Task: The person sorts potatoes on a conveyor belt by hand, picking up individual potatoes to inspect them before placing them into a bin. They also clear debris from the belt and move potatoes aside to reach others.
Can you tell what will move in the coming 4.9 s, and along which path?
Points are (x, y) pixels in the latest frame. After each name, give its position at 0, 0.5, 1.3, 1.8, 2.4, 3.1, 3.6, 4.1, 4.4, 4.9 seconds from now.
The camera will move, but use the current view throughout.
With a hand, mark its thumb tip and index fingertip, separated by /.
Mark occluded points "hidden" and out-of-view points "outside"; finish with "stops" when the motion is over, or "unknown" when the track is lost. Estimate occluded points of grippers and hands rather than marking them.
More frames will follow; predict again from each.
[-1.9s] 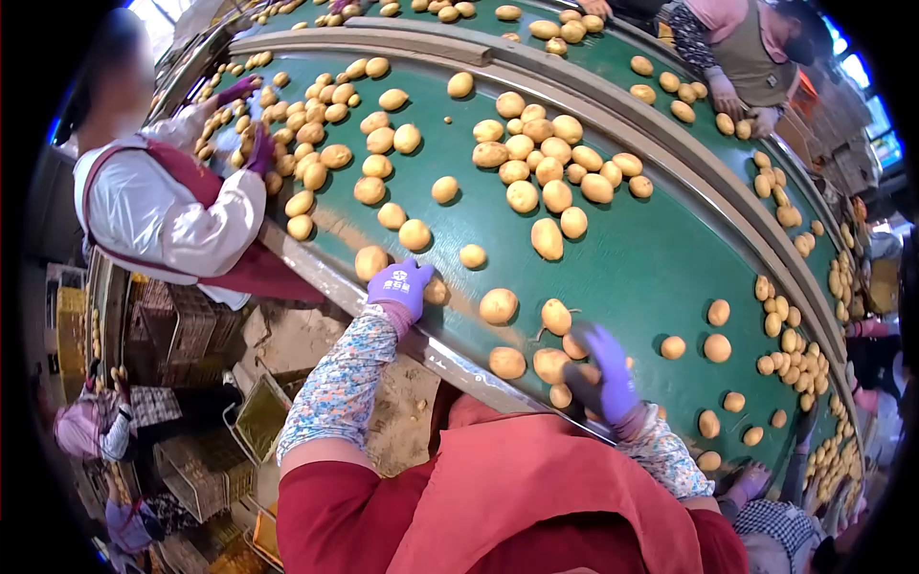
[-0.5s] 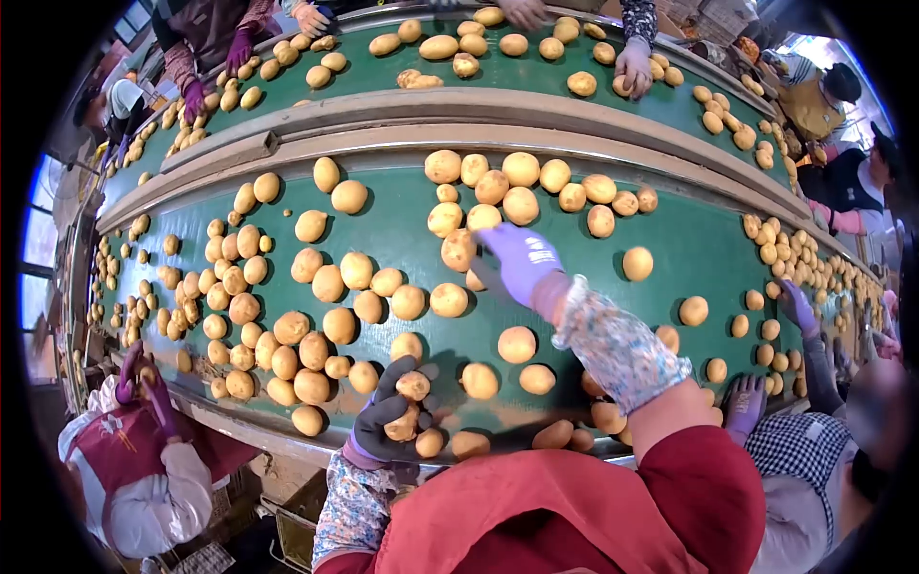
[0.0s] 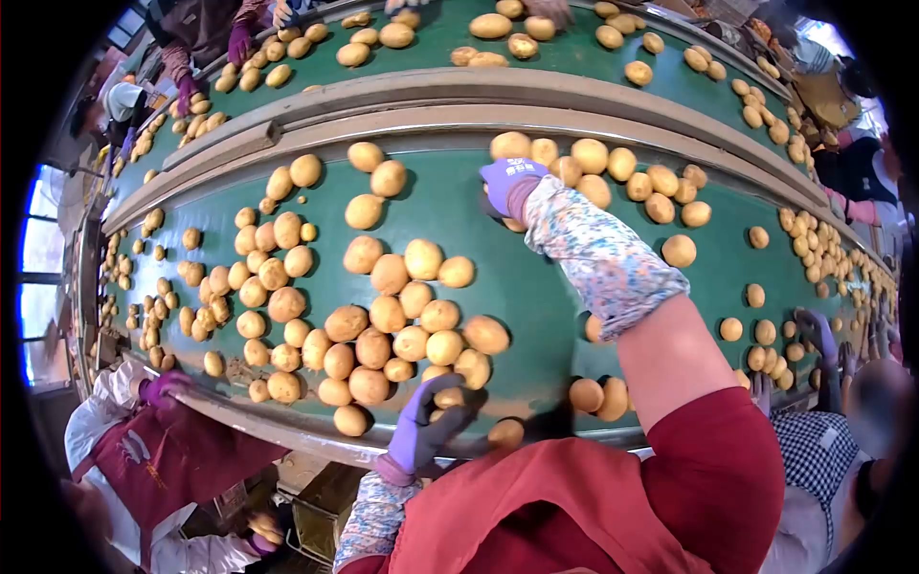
handful of blemished potatoes: (448, 397) (383, 423) (301, 404) (361, 449) (212, 342) (213, 378) (177, 371) (184, 463) hidden hidden
blemished yellow potato: (513, 218) (597, 353) (462, 531) hidden hidden hidden hidden hidden hidden hidden
large oval potato: (346, 323) (346, 323) (346, 323) (346, 323) (346, 323) (295, 128) hidden hidden hidden hidden
left hand: (459, 415)/(458, 386) (389, 442)/(389, 412) (306, 415)/(305, 389) (361, 463)/(373, 439) (216, 344)/(220, 330) (214, 387)/(219, 368) (164, 365)/(175, 349) (190, 454)/(188, 456) (155, 385)/(152, 380) (201, 381)/(194, 359)
right hand: (493, 188)/(490, 183) (587, 338)/(572, 318) (454, 537)/(446, 507) (433, 464)/(430, 454) (341, 400)/(348, 386) (262, 183)/(277, 177) (271, 205)/(283, 185) (253, 240)/(257, 227) (200, 340)/(196, 318) (209, 371)/(210, 350)

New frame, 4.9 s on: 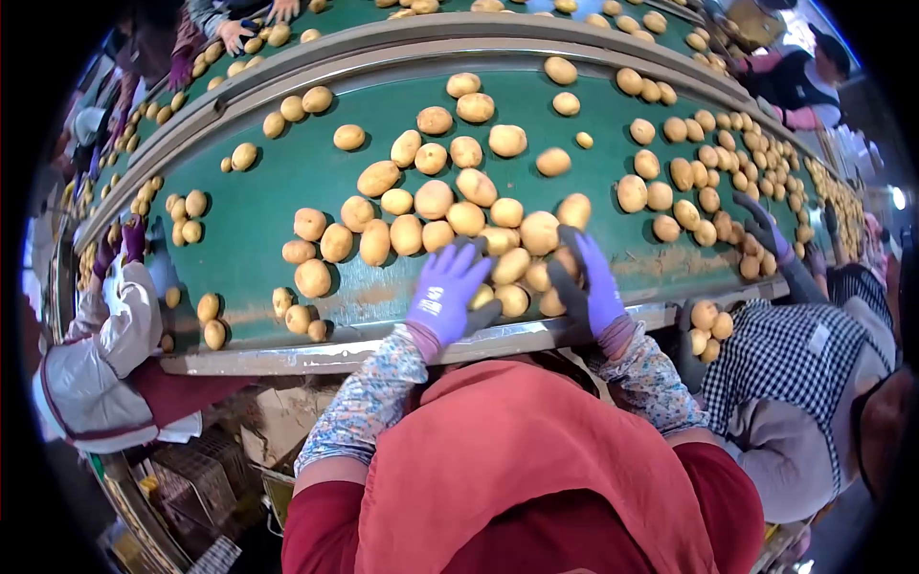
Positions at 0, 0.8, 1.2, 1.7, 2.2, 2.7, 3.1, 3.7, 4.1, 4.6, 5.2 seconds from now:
round yellow potato: hidden hidden hidden (205, 256) (205, 256) (186, 227) (223, 184) hidden hidden hidden hidden
large round potato: (195, 204) (195, 204) (195, 204) (195, 204) (195, 204) (195, 204) (195, 204) (188, 182) hidden hidden hidden
left hand: (489, 306)/(491, 262) (383, 317)/(397, 289) (262, 285)/(272, 261) (249, 293)/(242, 265) (227, 311)/(227, 292) (162, 289)/(158, 276) (156, 289)/(149, 277) (150, 297)/(144, 281) (151, 320)/(142, 302) (115, 323)/(106, 317) (147, 329)/(146, 318)
right hand: (562, 267)/(580, 229) (429, 224)/(449, 197) (312, 307)/(298, 289) (327, 218)/(334, 195) (257, 212)/(263, 190) (207, 222)/(201, 207) (241, 182)/(239, 165) (202, 190)/(208, 163) (202, 246)/(205, 228) (152, 212)/(158, 201) (137, 272)/(140, 266)

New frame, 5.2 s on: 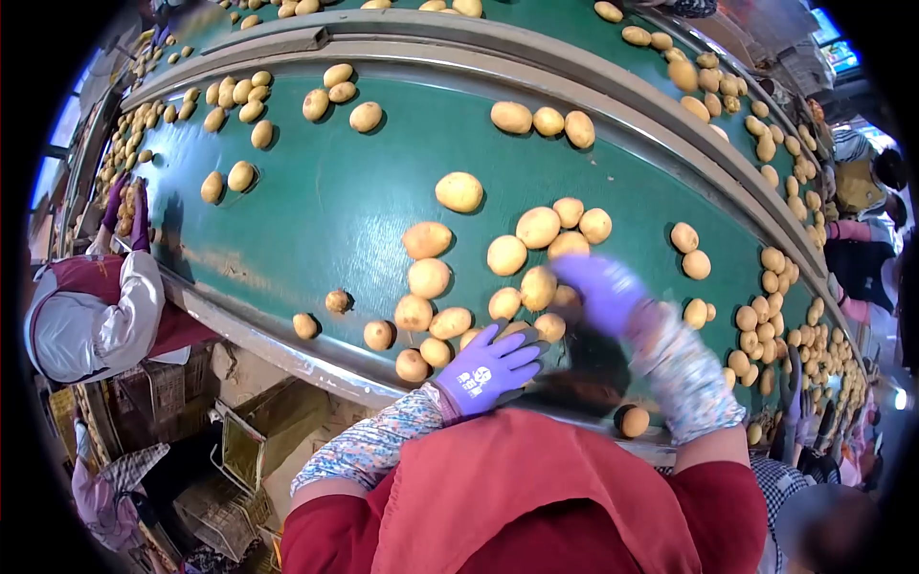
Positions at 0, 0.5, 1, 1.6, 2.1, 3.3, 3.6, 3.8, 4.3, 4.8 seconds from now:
large oval potato: (537, 227) (582, 112) hidden hidden hidden hidden hidden hidden hidden hidden
round yellow potato: (428, 277) (428, 277) (532, 70) outside hidden hidden hidden hidden hidden hidden
oval yellow potato: hidden hidden (453, 187) (476, 103) hidden hidden hidden hidden hidden hidden
tapered tan potato: (427, 240) (427, 240) (427, 240) (427, 240) (426, 205) hidden hidden hidden hidden hidden
left hand: (521, 387)/(539, 371) (371, 281)/(372, 247) (335, 310)/(334, 274) (249, 253)/(241, 224) (213, 242)/(210, 217) (151, 247)/(149, 232) (145, 249)/(142, 237) (149, 246)/(148, 233) (159, 254)/(161, 232) (131, 203)/(132, 188)
right hand: (572, 277)/(564, 259) (577, 128)/(577, 118) (551, 108)/(540, 104) (473, 106)/(499, 82) (393, 197)/(404, 160) (203, 182)/(210, 155) (250, 222)/(270, 203) (179, 274)/(184, 251) (178, 250)/(182, 231) (236, 143)/(248, 133)

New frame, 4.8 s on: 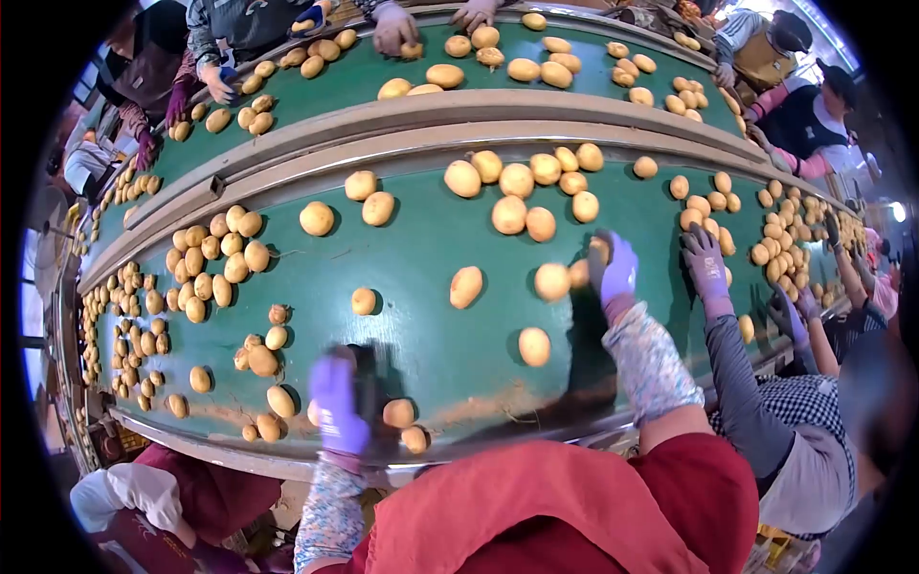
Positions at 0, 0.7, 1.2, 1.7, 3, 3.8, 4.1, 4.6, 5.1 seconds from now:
oval yellow potato: (465, 287) (469, 244) (419, 250) hidden hidden hidden hidden hidden hidden
knobby damaged potato: hidden hidden hidden hidden (143, 262) (143, 262) (143, 262) (143, 262) (109, 293)
large round potato: hidden hidden hidden hidden (149, 280) (149, 280) (149, 280) (144, 248) hidden
left hand: (370, 386)/(350, 359) (271, 386)/(260, 357) (259, 405)/(244, 378) (232, 456)/(202, 445) (224, 412)/(218, 392) (150, 380)/(143, 363) (157, 387)/(154, 368) (124, 371)/(122, 356) (104, 353)/(106, 334)
right hand: (588, 252)/(597, 237) (459, 248)/(461, 220) (404, 226)/(414, 198) (232, 463)/(195, 440) (238, 348)/(244, 328) (225, 250)/(224, 228) (187, 242)/(202, 225) (149, 245)/(155, 230) (113, 307)/(111, 296)

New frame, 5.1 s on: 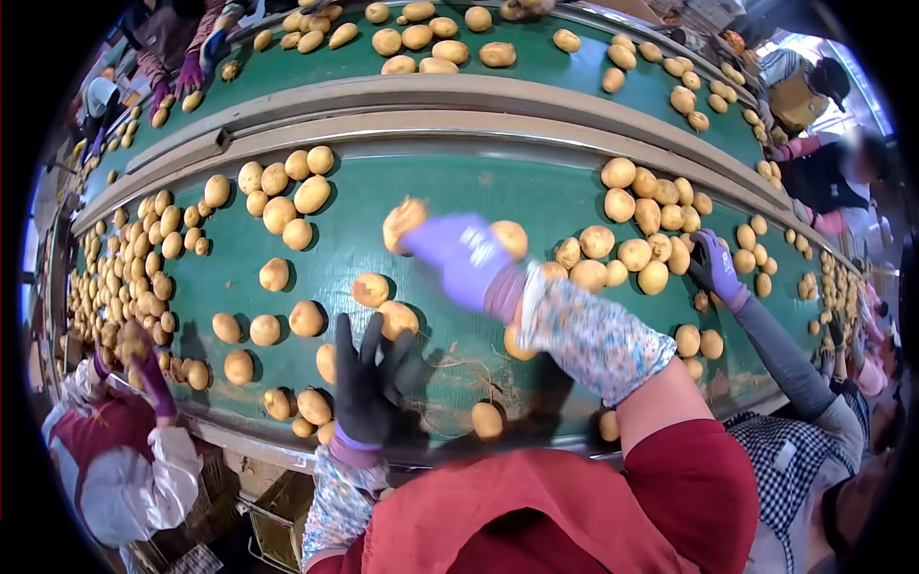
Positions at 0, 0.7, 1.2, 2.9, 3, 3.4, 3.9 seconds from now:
knobby damaged potato: (405, 224) (277, 294) (219, 334) hidden hidden hidden hidden
large round potato: hidden hidden hidden (178, 230) (163, 165) hidden hidden
large oval potato: hidden hidden hidden (136, 246) (136, 246) (136, 246) (125, 218)
left hand: (375, 365)/(355, 315) (239, 313)/(242, 295) (208, 330)/(219, 302) (179, 363)/(178, 344) (167, 352)/(166, 334) (127, 338)/(124, 324) (149, 365)/(150, 359)
right hand: (424, 259)/(412, 232) (374, 189)/(383, 155) (223, 313)/(220, 273) (172, 222)/(179, 205) (163, 185)/(169, 180) (147, 216)/(160, 204) (123, 231)/(130, 226)

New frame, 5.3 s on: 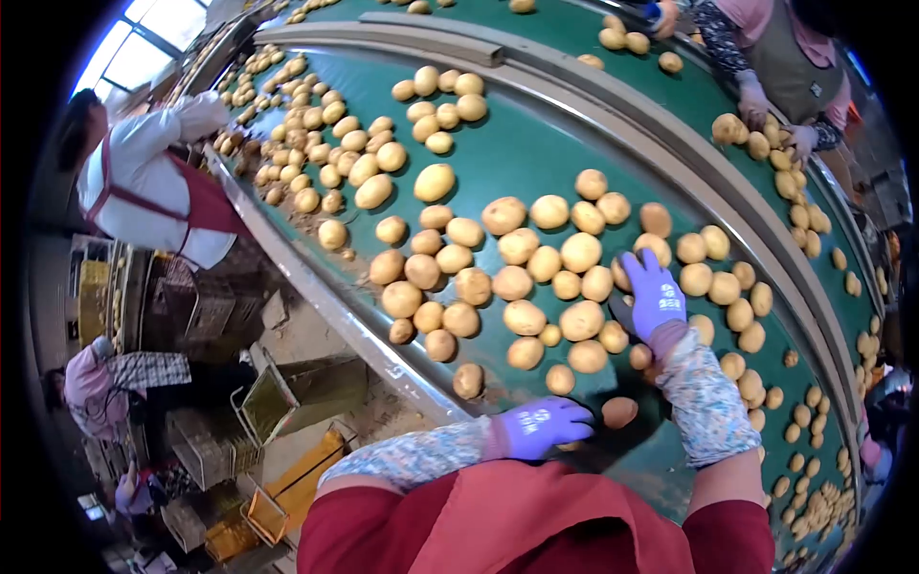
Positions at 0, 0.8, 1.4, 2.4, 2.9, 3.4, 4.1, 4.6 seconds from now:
left hand: (567, 443)/(588, 430) (520, 393)/(537, 373) (391, 200)/(392, 174) (384, 257)/(398, 229) (384, 256)/(400, 249) (207, 142)/(203, 132) (225, 129)/(224, 121) (239, 188)/(252, 179)
right hand: (636, 282)/(637, 249) (497, 219)/(486, 195) (721, 292)/(743, 281) (566, 267)/(599, 244) (348, 195)/(359, 160) (300, 120)/(327, 109) (469, 125)/(485, 106) (336, 169)/(352, 150)

